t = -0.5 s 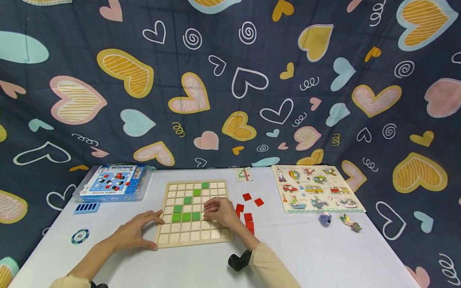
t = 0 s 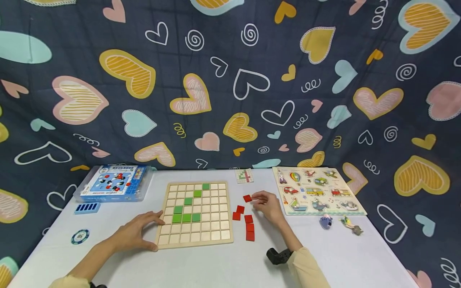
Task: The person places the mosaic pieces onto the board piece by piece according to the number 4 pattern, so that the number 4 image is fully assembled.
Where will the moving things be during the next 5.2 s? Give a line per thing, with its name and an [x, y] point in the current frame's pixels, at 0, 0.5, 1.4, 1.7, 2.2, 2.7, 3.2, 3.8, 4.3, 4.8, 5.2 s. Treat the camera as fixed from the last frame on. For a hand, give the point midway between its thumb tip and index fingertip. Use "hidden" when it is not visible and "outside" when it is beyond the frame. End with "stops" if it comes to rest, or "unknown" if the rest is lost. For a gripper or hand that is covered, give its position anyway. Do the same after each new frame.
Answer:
red square mosaic tile: [259, 204] [259, 204] [237, 201] [221, 196] [210, 193] [207, 193] stops
right hand: [249, 202] [258, 204] [236, 200] [221, 197] [210, 194] [207, 191] [207, 191] [249, 194] [248, 197] [249, 197] [240, 199]

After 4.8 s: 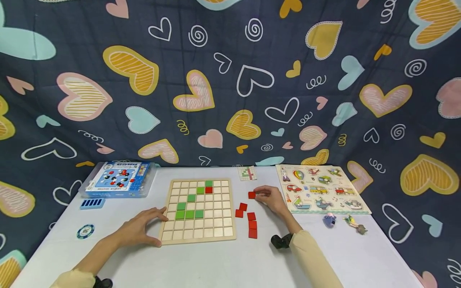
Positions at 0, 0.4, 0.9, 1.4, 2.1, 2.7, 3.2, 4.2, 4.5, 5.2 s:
red square mosaic tile: [251, 195] [242, 196] [224, 197] [213, 197] [209, 197] stops
red square mosaic tile: [243, 206] [243, 206] [243, 206] [243, 206] [243, 206] [243, 206] [242, 203] [225, 204] [217, 205] [209, 205]
right hand: [252, 195] [243, 197] [224, 195] [213, 196] [210, 195] [245, 202] [242, 203] [226, 203] [217, 204] [209, 202]

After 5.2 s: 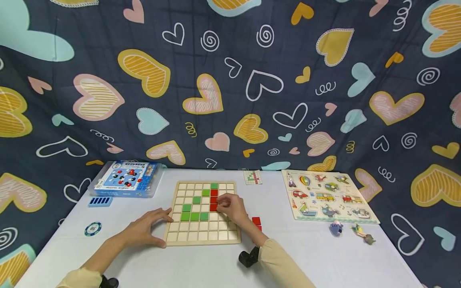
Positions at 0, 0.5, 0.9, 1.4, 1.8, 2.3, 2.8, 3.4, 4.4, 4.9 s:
red square mosaic tile: [244, 217] [244, 217] [244, 217] [248, 207] [248, 207] [240, 211] [231, 213] [218, 216] [213, 216] [213, 216]
right hand: [214, 205] [234, 205] [242, 214] [247, 205] [248, 206] [240, 210] [231, 212] [218, 215] [254, 216] [253, 218]

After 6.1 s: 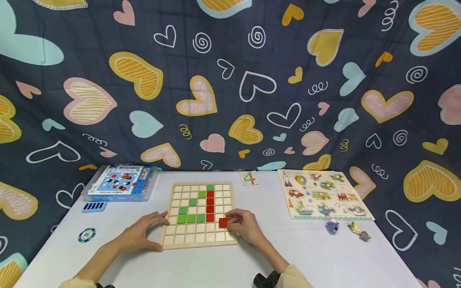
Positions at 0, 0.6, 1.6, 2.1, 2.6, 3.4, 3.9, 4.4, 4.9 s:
red square mosaic tile: [223, 222] [217, 225] [210, 227] stops
red square mosaic tile: [254, 230] [254, 230] [254, 230] [254, 230] [249, 228] [246, 224] [245, 226] [227, 231] [215, 235]
right hand: [223, 222] [217, 225] [210, 224] [246, 222] [250, 227] [246, 224] [244, 225] [227, 229] [214, 234]

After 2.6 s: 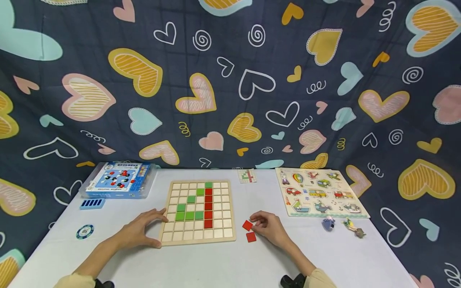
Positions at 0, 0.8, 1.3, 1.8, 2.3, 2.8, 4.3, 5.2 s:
red square mosaic tile: [247, 226] [244, 222] [243, 223] [225, 228] [214, 232] [210, 234] stops
red square mosaic tile: [251, 237] [251, 237] [251, 237] [251, 237] [251, 237] [251, 237] [250, 228] [225, 215]
right hand: [248, 224] [244, 221] [243, 222] [225, 226] [213, 231] [209, 232] [248, 228] [224, 213]

